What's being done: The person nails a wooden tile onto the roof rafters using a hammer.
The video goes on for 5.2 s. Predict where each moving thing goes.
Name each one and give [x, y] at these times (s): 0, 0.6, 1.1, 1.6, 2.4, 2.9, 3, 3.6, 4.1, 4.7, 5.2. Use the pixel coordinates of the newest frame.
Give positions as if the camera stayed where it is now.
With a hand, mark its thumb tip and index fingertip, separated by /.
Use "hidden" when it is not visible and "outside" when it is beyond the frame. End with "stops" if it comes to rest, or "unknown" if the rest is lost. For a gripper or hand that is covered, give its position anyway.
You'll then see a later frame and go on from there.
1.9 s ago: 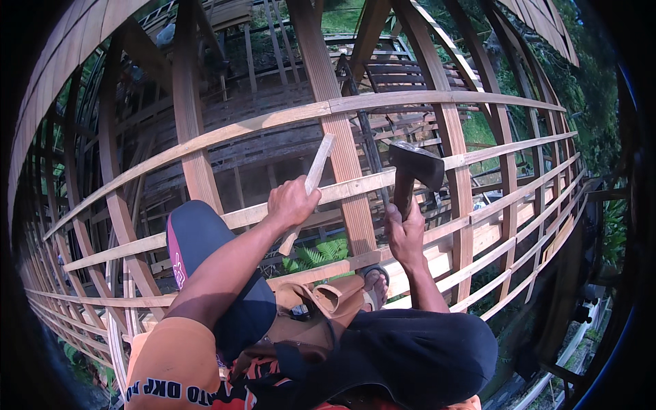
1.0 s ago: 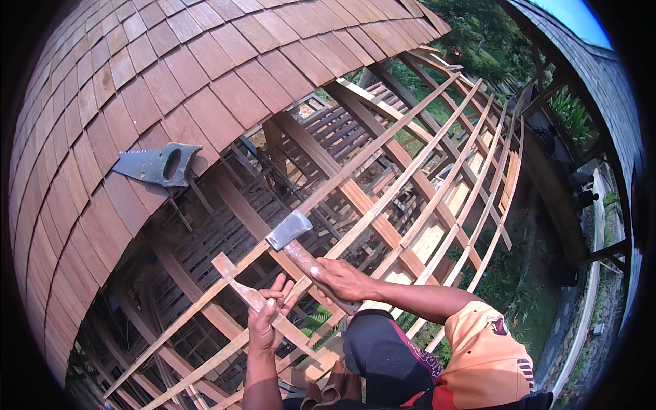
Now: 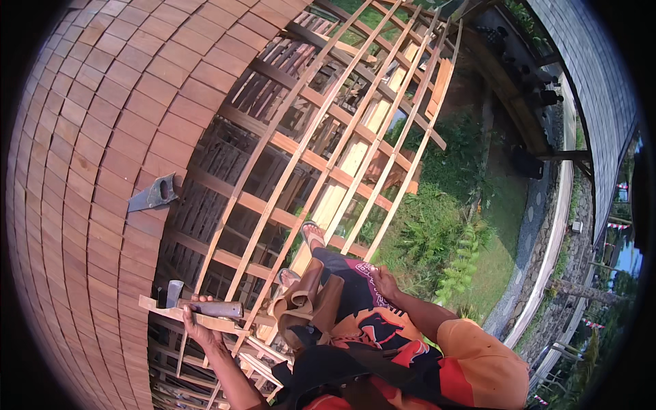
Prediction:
hammer with wooden handle: [197, 304] [211, 359] [236, 382] [236, 401] [294, 397] [284, 401] [275, 403] [206, 344] [232, 259] [257, 259] [266, 292]
short wooden spacer stick: [193, 317] [196, 374] [231, 401] outside [294, 405] outside outside [198, 383] [224, 337] [227, 404] [208, 391]
left hand: [185, 306]/[193, 300] [200, 360]/[204, 354] [226, 387]/[233, 386] [225, 405]/[232, 404] [315, 401]/[316, 397] [290, 400]/[290, 395] [276, 402]/[274, 397] [228, 360]/[220, 346] [250, 315]/[244, 303] [234, 387]/[233, 385] [214, 381]/[214, 379]
right hand: [375, 271]/[378, 275] [389, 273]/[387, 273] [354, 268]/[351, 260] [317, 282]/[316, 270] [364, 323]/[359, 318] [308, 327]/[310, 320] [286, 307]/[287, 301] [260, 344]/[237, 337] [266, 276]/[252, 262] [273, 275]/[276, 271] [307, 377]/[306, 370]

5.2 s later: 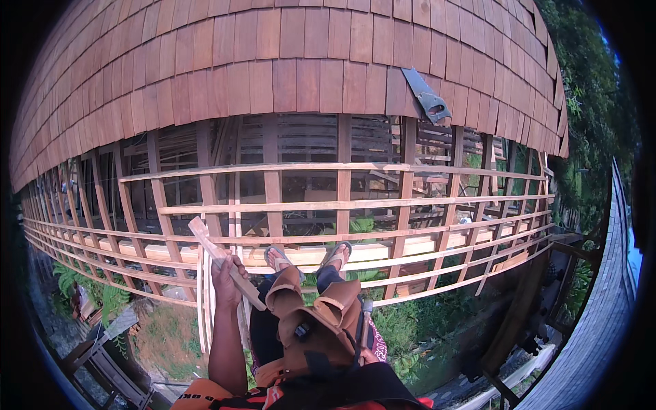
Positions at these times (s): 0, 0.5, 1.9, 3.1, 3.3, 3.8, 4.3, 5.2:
hammer with wooden handle: [405, 254] [358, 270] [417, 222] [350, 225] [351, 224] [355, 226] [354, 229] [362, 221]
short wooden spacer stick: [226, 262] [315, 194] [338, 180] stops
left hand: [231, 257]/[231, 255] [312, 190]/[316, 191] [349, 177]/[342, 180] [299, 280]/[295, 279] [301, 278]/[297, 276] [307, 271]/[302, 269] [348, 205]/[348, 205] [350, 207]/[348, 205]
right hand: [356, 351]/[357, 344] [348, 290]/[350, 281] [409, 243]/[410, 230] [340, 235]/[345, 235] [341, 234]/[345, 235] [343, 235]/[346, 236] [345, 239]/[349, 238] [355, 232]/[362, 226]

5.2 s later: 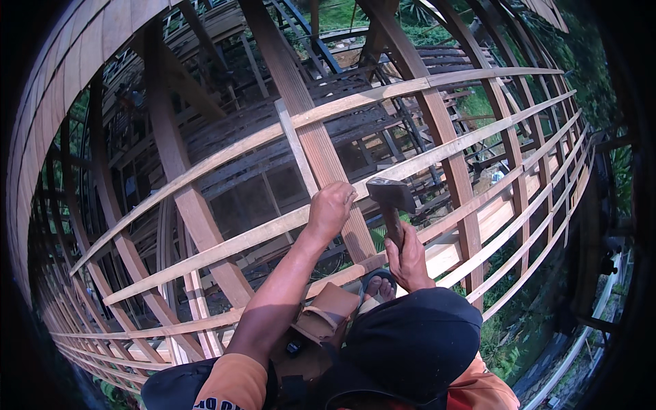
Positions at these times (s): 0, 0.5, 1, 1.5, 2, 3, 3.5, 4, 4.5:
hammer with wooden handle: [392, 213] [449, 214] [427, 198] [430, 214] [390, 197] [306, 113] [329, 118] [404, 226] [396, 218]
long wooden batten: [359, 190] [359, 190] [359, 190] [359, 190] [359, 190] [341, 201] [349, 197] [358, 198] [350, 196]
left hand: [355, 196]/[350, 195] [357, 194]/[353, 194] [354, 195]/[350, 196] [356, 197]/[354, 195] [283, 199]/[262, 185] [172, 267]/[189, 247] stops
right hand: [388, 241]/[396, 222] [404, 235]/[418, 217] [402, 230]/[414, 212] [397, 238]/[408, 220] [383, 228]/[389, 214] [312, 151]/[328, 128] [328, 151]/[347, 147] [389, 250]/[393, 248] [384, 245]/[391, 239]

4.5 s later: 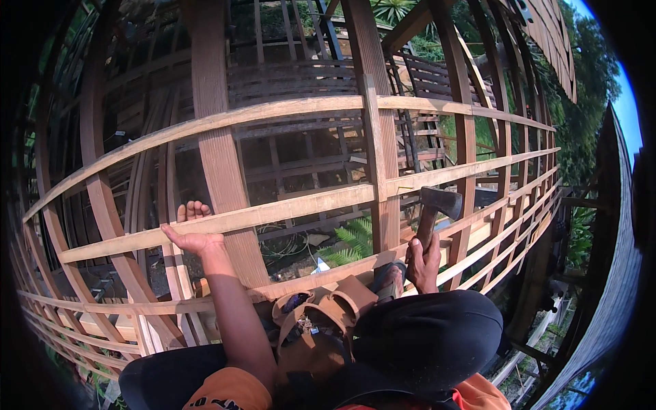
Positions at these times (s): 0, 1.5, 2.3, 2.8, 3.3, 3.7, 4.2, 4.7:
hammer with wooden handle: [430, 217] [430, 212] [547, 253] [545, 256] [498, 213] [442, 193] [439, 194] [420, 206]
long wooden batten: [391, 188] [382, 190] [372, 185] [371, 185] [372, 185] [375, 186] [372, 185] [383, 188]
right hand: [416, 239]/[420, 235] [422, 235]/[434, 224] [506, 246]/[523, 233] [506, 252]/[519, 235] [469, 229]/[469, 216] [427, 222]/[429, 206] [426, 226]/[429, 210] [418, 234]/[427, 225]

